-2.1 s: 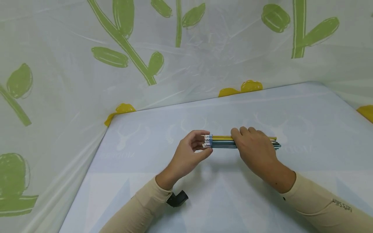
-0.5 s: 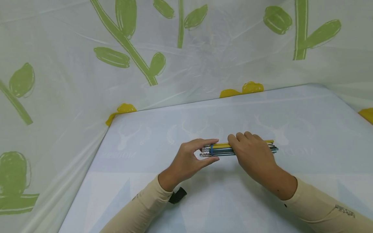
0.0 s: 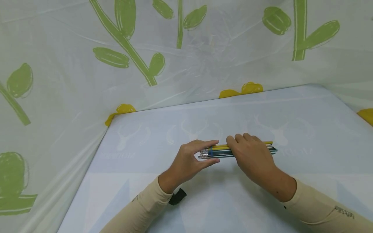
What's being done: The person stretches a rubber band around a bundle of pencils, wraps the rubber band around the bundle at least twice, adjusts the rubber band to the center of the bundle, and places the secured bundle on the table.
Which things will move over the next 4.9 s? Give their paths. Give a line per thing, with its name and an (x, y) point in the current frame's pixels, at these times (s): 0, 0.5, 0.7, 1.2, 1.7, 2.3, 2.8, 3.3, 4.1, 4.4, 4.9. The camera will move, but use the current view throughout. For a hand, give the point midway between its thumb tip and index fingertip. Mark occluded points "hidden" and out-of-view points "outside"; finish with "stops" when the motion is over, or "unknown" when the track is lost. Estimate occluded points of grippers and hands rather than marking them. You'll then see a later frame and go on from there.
blue rubber band: (210, 153) (212, 148) (214, 148) (215, 150) (216, 151) (217, 153) (218, 150) (219, 152) (220, 156) (220, 158) (220, 154)
left hand: (218, 153) (214, 149) (212, 149) (216, 152) (219, 154) (220, 153) (215, 152) (217, 154) (221, 157) (224, 159) (221, 155)

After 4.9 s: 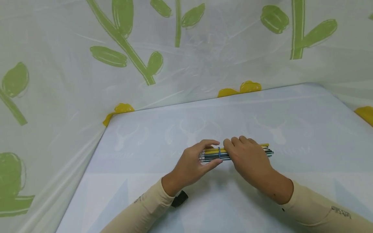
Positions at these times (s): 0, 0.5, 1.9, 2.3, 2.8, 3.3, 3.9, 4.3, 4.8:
bundle of pencils: (233, 153) (234, 153) (233, 155) (233, 154) (231, 152) (231, 153) (229, 152) (227, 148) (227, 147)
left hand: (220, 154) (219, 156) (215, 151) (215, 151) (213, 149) stops
right hand: (232, 153) (234, 153) (231, 155) (230, 155) (231, 150) (231, 151) (233, 148) (236, 144) (237, 144)

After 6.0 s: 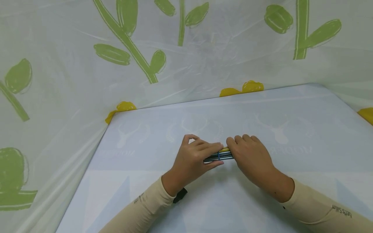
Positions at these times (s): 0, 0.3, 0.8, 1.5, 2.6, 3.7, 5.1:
blue rubber band: (219, 156) (219, 157) (220, 152) (221, 153) (222, 155) (223, 149) (219, 157)
left hand: (223, 155) (223, 156) (221, 153) (220, 155) (223, 156) (213, 150) (210, 159)
right hand: (235, 150) (235, 150) (236, 149) (238, 150) (236, 150) (237, 148) (231, 157)

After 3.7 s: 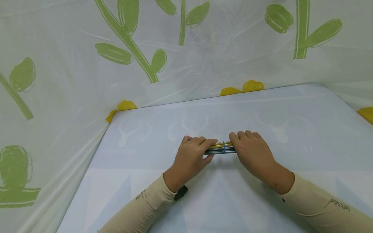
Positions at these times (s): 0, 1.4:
bundle of pencils: (226, 148) (221, 155)
blue rubber band: (224, 148) (219, 155)
left hand: (214, 149) (210, 158)
right hand: (238, 146) (231, 156)

